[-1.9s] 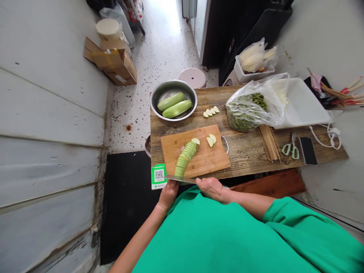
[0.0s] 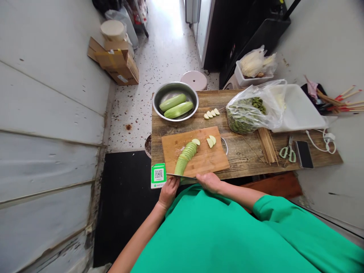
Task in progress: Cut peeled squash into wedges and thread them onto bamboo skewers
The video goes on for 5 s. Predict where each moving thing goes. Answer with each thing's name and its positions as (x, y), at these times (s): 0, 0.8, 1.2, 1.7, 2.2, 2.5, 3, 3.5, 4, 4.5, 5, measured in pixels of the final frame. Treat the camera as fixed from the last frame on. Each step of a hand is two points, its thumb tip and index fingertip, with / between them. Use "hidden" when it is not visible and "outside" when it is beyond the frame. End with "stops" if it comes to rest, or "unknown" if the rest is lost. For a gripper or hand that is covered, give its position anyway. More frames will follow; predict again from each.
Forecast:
steel cleaver: (184, 177) (196, 167) (199, 168) (215, 162) (224, 156) (222, 152) (218, 154) (213, 166) (237, 158) (238, 147) (241, 148)
small pale squash slice: hidden (147, 178) (138, 166) (148, 168) (158, 170) (167, 172) (147, 161) (149, 154) (171, 146) (176, 144) (177, 144)
small green squash end slice: hidden hidden hidden hidden hidden hidden hidden (148, 149) (169, 142) (176, 140) (179, 140)
left hand: (178, 186)/(182, 179) (146, 180)/(146, 177) (136, 167)/(134, 165) (169, 180)/(167, 172) (181, 176)/(178, 170) (167, 173)/(166, 169) (147, 161)/(143, 158) (144, 150)/(145, 146) (168, 142)/(169, 138) (178, 142)/(178, 137) (178, 144)/(180, 139)
right hand: (201, 183)/(199, 180) (206, 180)/(203, 176) (201, 185)/(202, 180) (214, 178)/(215, 178) (227, 171)/(227, 170) (227, 167)/(226, 166) (220, 168)/(220, 168) (210, 181)/(210, 183) (237, 175)/(238, 172) (242, 159)/(244, 154) (242, 160)/(244, 154)

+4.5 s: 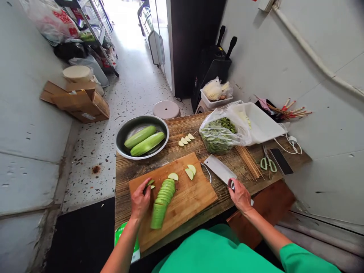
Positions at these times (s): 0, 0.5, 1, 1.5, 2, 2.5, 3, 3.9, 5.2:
small pale squash slice: (152, 187) (152, 188) (149, 190) (149, 190) (149, 190) (149, 190) (151, 193) (155, 200) (156, 199)
bamboo skewer: hidden hidden hidden hidden hidden (245, 229) (216, 233) (210, 224) (220, 210)
right hand: (231, 187)/(231, 180) (231, 188)/(232, 180) (232, 185)/(232, 182) (243, 174)/(242, 177) (251, 182)/(252, 181) (250, 235)/(243, 227) (228, 244)/(221, 235) (219, 234)/(211, 225) (227, 221)/(221, 210)

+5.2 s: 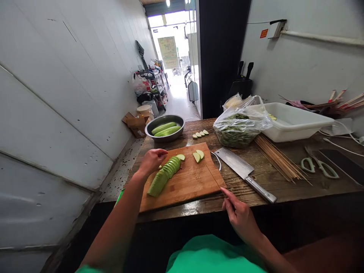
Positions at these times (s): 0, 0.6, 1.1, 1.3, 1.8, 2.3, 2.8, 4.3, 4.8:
small pale squash slice: (160, 166) (159, 168) (166, 166) (169, 164) (176, 164) (176, 164) (178, 165) hidden hidden
bamboo skewer: (220, 187) (202, 191) (192, 194) (189, 192) (196, 193) (196, 193) (198, 194) hidden hidden
left hand: (165, 154)/(166, 154) (162, 168)/(160, 167) unknown
right hand: (227, 201)/(221, 189) (212, 205)/(204, 194) (202, 207)/(194, 195) (199, 207)/(191, 192) (205, 208)/(197, 193) stops

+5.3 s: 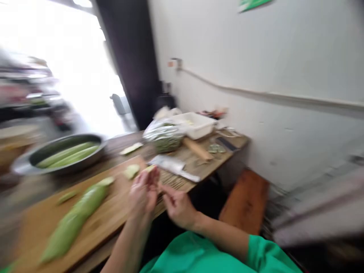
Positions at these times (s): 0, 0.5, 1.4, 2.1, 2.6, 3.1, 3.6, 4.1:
small pale squash slice: hidden (98, 198) (107, 194) (123, 195) (130, 194) (149, 187) (142, 199) (141, 208)
bamboo skewer: hidden (120, 215) (122, 215) (140, 226) (143, 219) (157, 197) (151, 206) (149, 212)
half-moon squash wedge: (129, 174) (129, 174) (129, 174) (129, 174) (129, 174) (128, 178) (120, 188) (117, 190)
right hand: (162, 201)/(153, 190) (125, 224)/(114, 213) (120, 221)/(110, 210) (123, 204)/(120, 217) (130, 203)/(127, 215) (149, 191)/(146, 198) (145, 203)/(142, 213) (143, 211)/(141, 222)

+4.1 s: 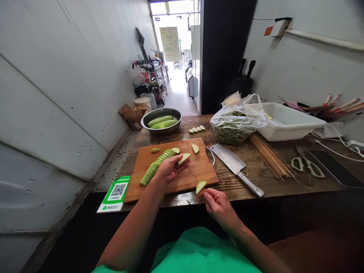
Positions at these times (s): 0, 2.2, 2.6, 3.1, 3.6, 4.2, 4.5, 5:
small pale squash slice: (201, 187) (203, 187) (208, 199) (210, 210) (211, 212) (208, 203) (203, 184) (206, 187)
bamboo skewer: (207, 196) (208, 196) (220, 209) (219, 212) (220, 217) (219, 213) (215, 201) (213, 200)
half-moon squash wedge: (184, 159) (191, 160) (195, 160) (194, 162) (197, 165) (201, 168) (190, 161) (194, 164)
left hand: (182, 157)/(184, 155) (189, 161)/(189, 156) (194, 163)/(193, 154) (191, 162)/(191, 155) (194, 166)/(196, 160) (198, 170)/(200, 164) (188, 163)/(188, 158) (193, 165)/(192, 161)
right hand: (203, 192)/(198, 198) (205, 193)/(201, 200) (201, 178)/(195, 176) (199, 181)/(190, 175) (198, 181)/(193, 188) (198, 174)/(197, 188) (209, 180)/(203, 177) (208, 193)/(206, 203)

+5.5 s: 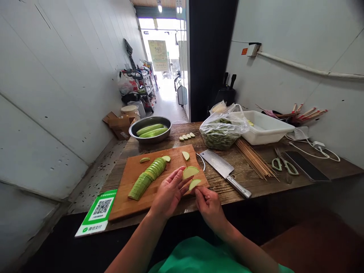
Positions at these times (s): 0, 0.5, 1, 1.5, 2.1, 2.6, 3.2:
small pale squash slice: (195, 184) (192, 188) (195, 188) (211, 180) (203, 188) (199, 192) (199, 194)
bamboo skewer: (201, 197) (196, 197) (199, 197) (214, 190) (208, 196) (204, 200) (204, 202)
half-moon squash wedge: (191, 172) (189, 177) (194, 180) (209, 173) (201, 181) (196, 185) (196, 186)
half-moon squash wedge: (186, 155) (186, 155) (186, 155) (186, 155) (183, 161) stops
left hand: (183, 172)/(185, 167) (187, 173)/(188, 171) (193, 174)/(194, 174) (187, 158)/(195, 151) (185, 159)/(184, 157) (182, 161)/(185, 162) (181, 161)/(184, 161)
right hand: (196, 190)/(194, 201) (193, 195)/(193, 208) (195, 193)/(195, 205) (211, 185)/(206, 191) (204, 193)/(200, 200) (201, 197)/(197, 205) (200, 199)/(202, 211)

